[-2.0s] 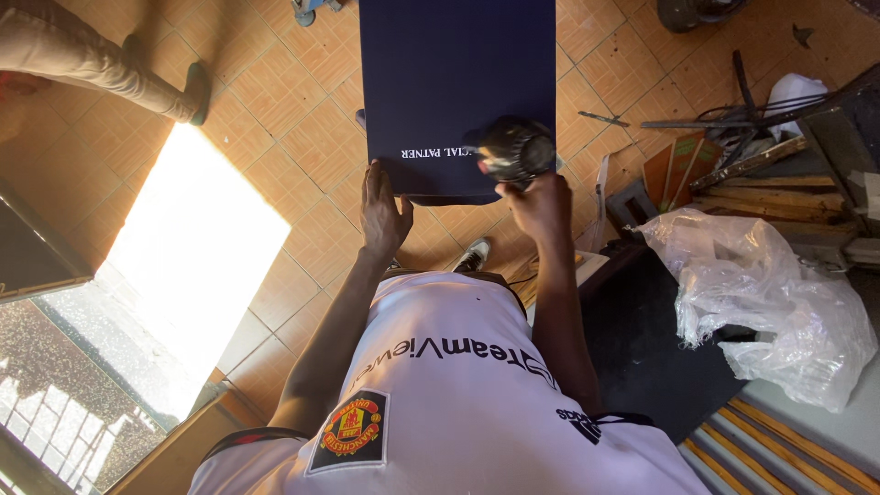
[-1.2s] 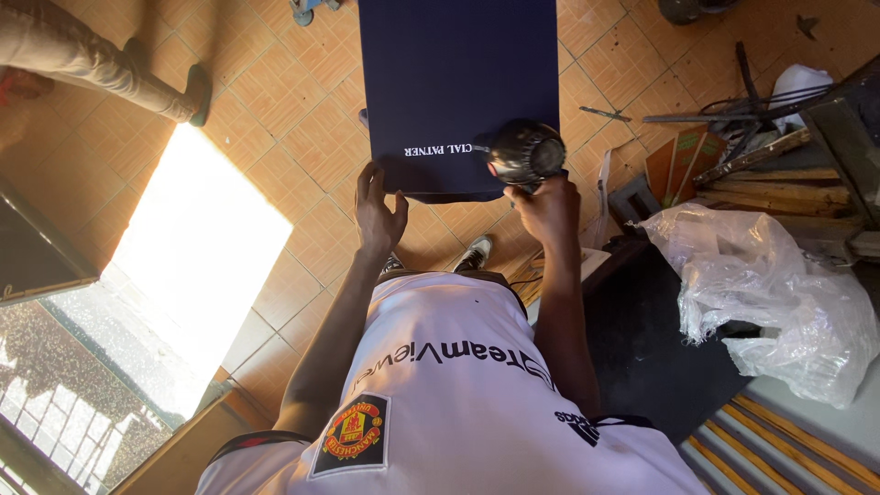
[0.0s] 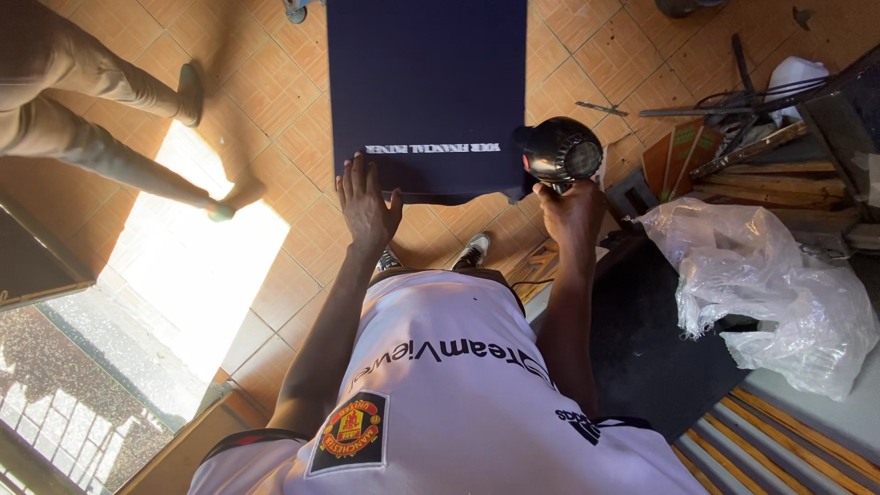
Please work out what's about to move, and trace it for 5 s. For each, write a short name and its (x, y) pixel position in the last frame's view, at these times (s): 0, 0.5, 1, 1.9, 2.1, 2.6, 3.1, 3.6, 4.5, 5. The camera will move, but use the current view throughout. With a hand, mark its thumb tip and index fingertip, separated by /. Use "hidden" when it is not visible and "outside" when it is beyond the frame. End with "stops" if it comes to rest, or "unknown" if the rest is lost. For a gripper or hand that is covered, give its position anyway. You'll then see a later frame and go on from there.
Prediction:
black hair dryer: (561, 151) (479, 163) (466, 178) (549, 143) (580, 141) (524, 157) (453, 149) (432, 157) (529, 154) (412, 153)
navy printed shirt on platen: (428, 80) (241, 59) (241, 59) hidden hidden hidden hidden hidden hidden hidden
navy printed shirt on platen: hidden hidden (719, 30) (468, 72) (443, 74) stops
left hand: (397, 194)/(375, 166) (437, 194)/(414, 150) (435, 190)/(431, 141) (421, 197)/(397, 163) (396, 194)/(373, 164) (384, 189)/(369, 167) (385, 187)/(366, 164) (387, 187)/(367, 163) (358, 183)/(366, 170) (354, 176)/(358, 163)
right hand: (536, 187)/(549, 198) (456, 196)/(463, 187) (439, 212)/(449, 189) (502, 181)/(517, 175) (539, 179)/(550, 166) (514, 196)/(523, 200) (461, 179)/(476, 187) (441, 184)/(461, 186) (519, 193)/(532, 206) (426, 178)/(440, 183)

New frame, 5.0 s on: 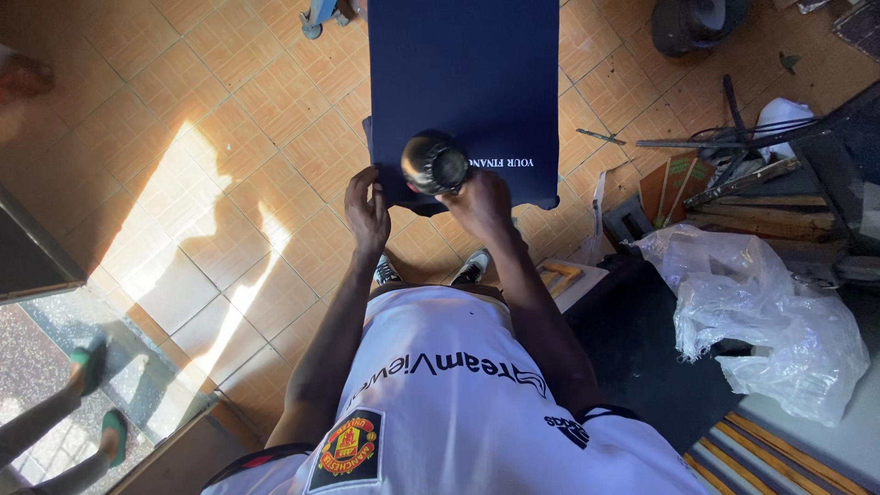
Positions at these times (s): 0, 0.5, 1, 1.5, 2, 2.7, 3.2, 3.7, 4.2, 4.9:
black hair dryer: (435, 164) (486, 163) (580, 167) (459, 152) (457, 164) (560, 166) (548, 173) (464, 178) (455, 176) (575, 173)
left hand: (374, 183)/(379, 171) (436, 193)/(412, 158) (413, 198)/(404, 179) (408, 193)/(385, 174) (385, 192)/(380, 176) (473, 209)/(454, 168) (420, 209)/(416, 202) (398, 203)/(397, 210) (396, 194)/(378, 173) (416, 204)/(391, 176)
right hand: (447, 189)/(459, 194) (483, 193)/(500, 205) (556, 199)/(565, 211) (459, 183)/(474, 190) (463, 197)/(479, 198) (544, 200)/(557, 205) (532, 201)/(543, 217) (468, 210)/(477, 204) (451, 206)/(459, 190) (547, 201)/(558, 215)

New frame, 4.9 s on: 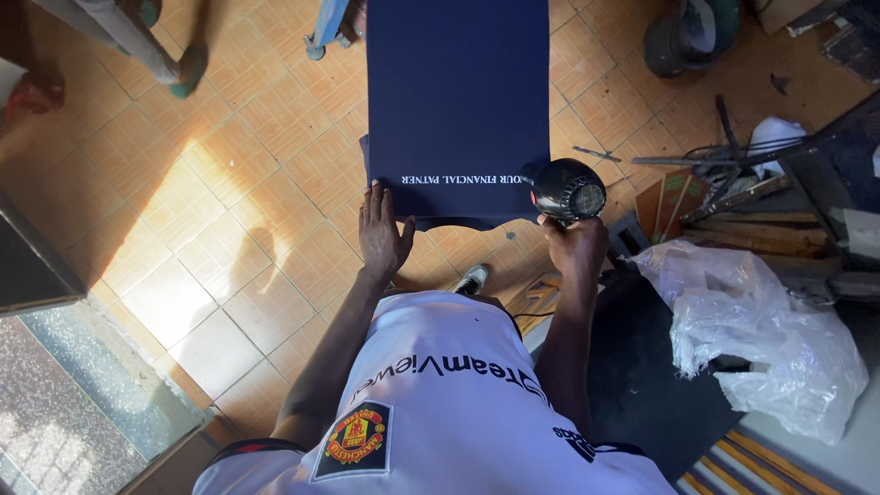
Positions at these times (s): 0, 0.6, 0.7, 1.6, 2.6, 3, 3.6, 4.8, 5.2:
black hair dryer: (567, 190) (450, 208) (439, 210) (429, 203) (487, 201) (415, 189) (494, 177) (485, 195) (538, 198)
left hand: (413, 219)/(389, 192) (473, 248)/(438, 168) (464, 242)/(431, 176) (454, 235)/(422, 169) (502, 238)/(489, 163) (441, 218)/(402, 150) (506, 217)/(491, 137) (488, 230)/(483, 161) (504, 224)/(482, 162)
right hand: (541, 217)/(551, 231) (465, 233)/(475, 237) (456, 230)/(463, 237) (431, 248)/(438, 239) (497, 184)/(517, 161) (470, 206)/(518, 163) (490, 211)/(551, 182) (460, 233)/(469, 216) (524, 232)/(534, 221)

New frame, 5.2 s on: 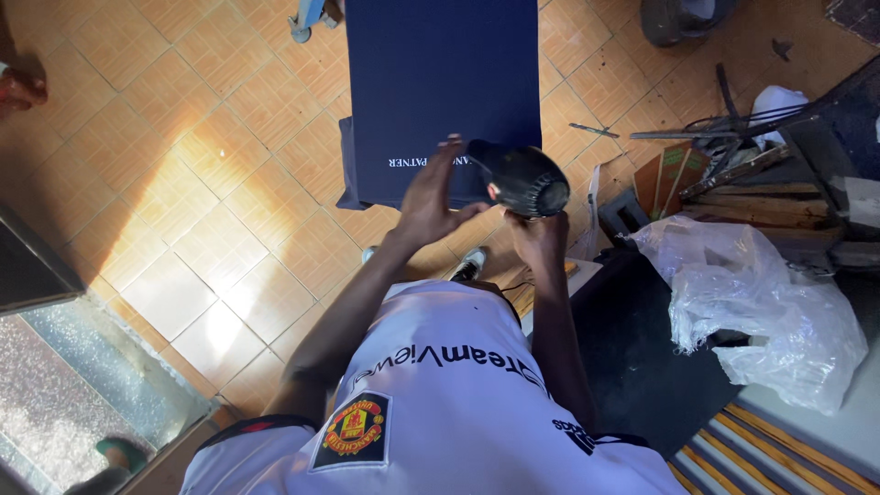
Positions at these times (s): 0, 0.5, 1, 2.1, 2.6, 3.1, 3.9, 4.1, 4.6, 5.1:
black hair dryer: (524, 179) (541, 178) (439, 178) (495, 191) (494, 205) (581, 181) (482, 170) (454, 164) (425, 175) (542, 162)
navy printed shirt on platen: hidden hidden hidden (728, 20) (728, 20) (541, 80) (440, 87) (431, 87) (434, 87) (455, 86)
left hand: (488, 207)/(463, 144) (413, 219)/(375, 174) (398, 209)/(362, 174) (440, 210)/(425, 168) (460, 212)/(457, 167) (458, 219)/(441, 184) (380, 190)/(369, 182) (378, 188)/(368, 181) (362, 187)/(362, 181) (362, 185)/(364, 179)
right hand: (511, 215)/(521, 203) (528, 212)/(540, 204) (442, 204)/(449, 195) (462, 223)/(480, 203) (465, 236)/(475, 215) (538, 196)/(542, 206) (471, 201)/(488, 205) (449, 191)/(467, 200) (429, 200)/(446, 206) (526, 199)/(541, 199)

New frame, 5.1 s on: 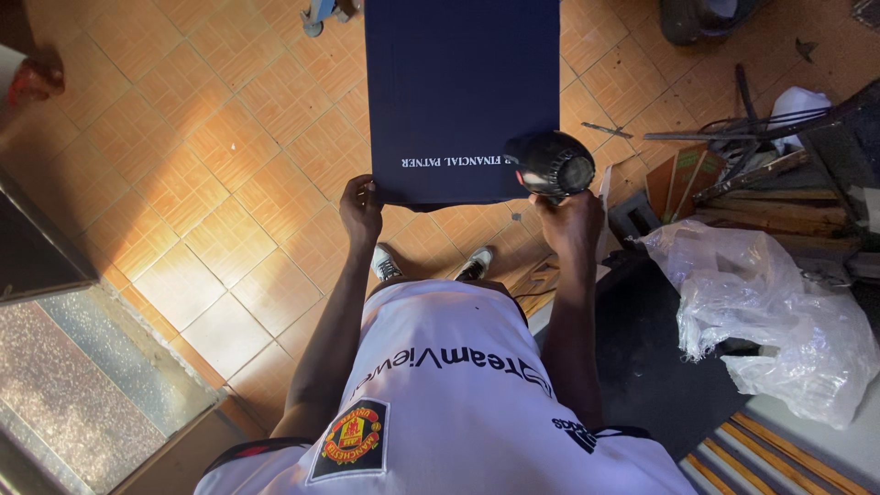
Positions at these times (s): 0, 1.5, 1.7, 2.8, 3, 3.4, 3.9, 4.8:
black hair dryer: (553, 164) (521, 170) (570, 170) (468, 173) (537, 165) (548, 173) (418, 163) (571, 161)
left hand: (370, 181)/(372, 175) (376, 195)/(374, 181) (365, 191)/(366, 180) (372, 190)/(371, 181) (369, 190)/(367, 180) (365, 192)/(363, 180) (360, 191)/(351, 177) (481, 223)/(484, 205)
right hand: (535, 202)/(550, 201) (507, 202)/(525, 202) (545, 201)/(560, 208) (460, 198)/(480, 212) (520, 198)/(536, 208) (531, 209)/(546, 212) (422, 186)/(443, 197) (548, 194)/(558, 198)

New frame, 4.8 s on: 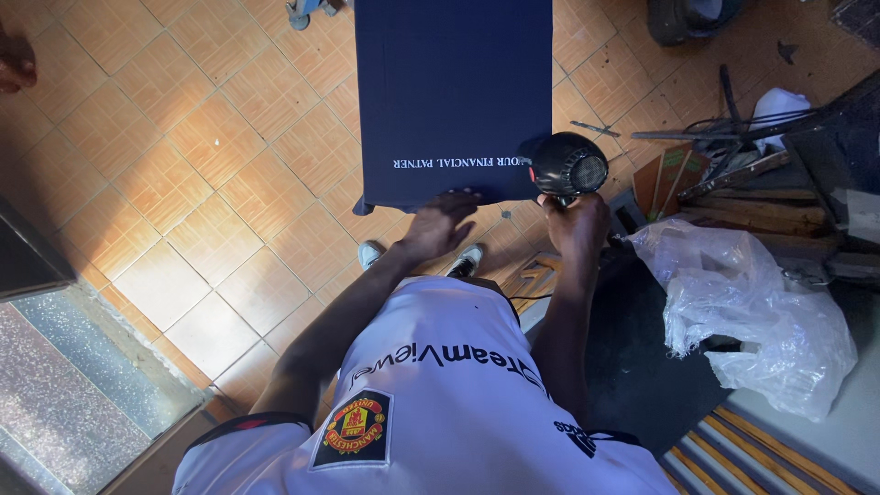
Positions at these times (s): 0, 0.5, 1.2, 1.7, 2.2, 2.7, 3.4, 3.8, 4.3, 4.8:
black hair dryer: (568, 165) (495, 170) (467, 179) (550, 174) (451, 190) (490, 180) (485, 198) (555, 189) (608, 167) (535, 166)
navy printed shirt on platen: (455, 89) (455, 89) (455, 89) (455, 89) (468, 81) (328, 63) outside outside hidden hidden
navy printed shirt on platen: hidden hidden hidden hidden hidden hidden (721, 73) (721, 73) (487, 84) (469, 87)
left hand: (477, 226)/(480, 207) (384, 206)/(388, 203) (428, 205)/(397, 164) (413, 203)/(386, 167) (410, 203)/(398, 180) (422, 200)/(413, 173) (458, 208)/(462, 159) (453, 199)/(433, 161) (415, 193)/(396, 170) (398, 192)/(379, 168)
right hand: (545, 198)/(554, 201) (487, 203)/(505, 222) (463, 209)/(480, 216) (526, 207)/(540, 211) (450, 209)/(468, 207) (477, 217)/(489, 208) (461, 229)/(471, 208) (513, 215)/(519, 222) (576, 200)/(584, 214) (521, 202)/(534, 211)

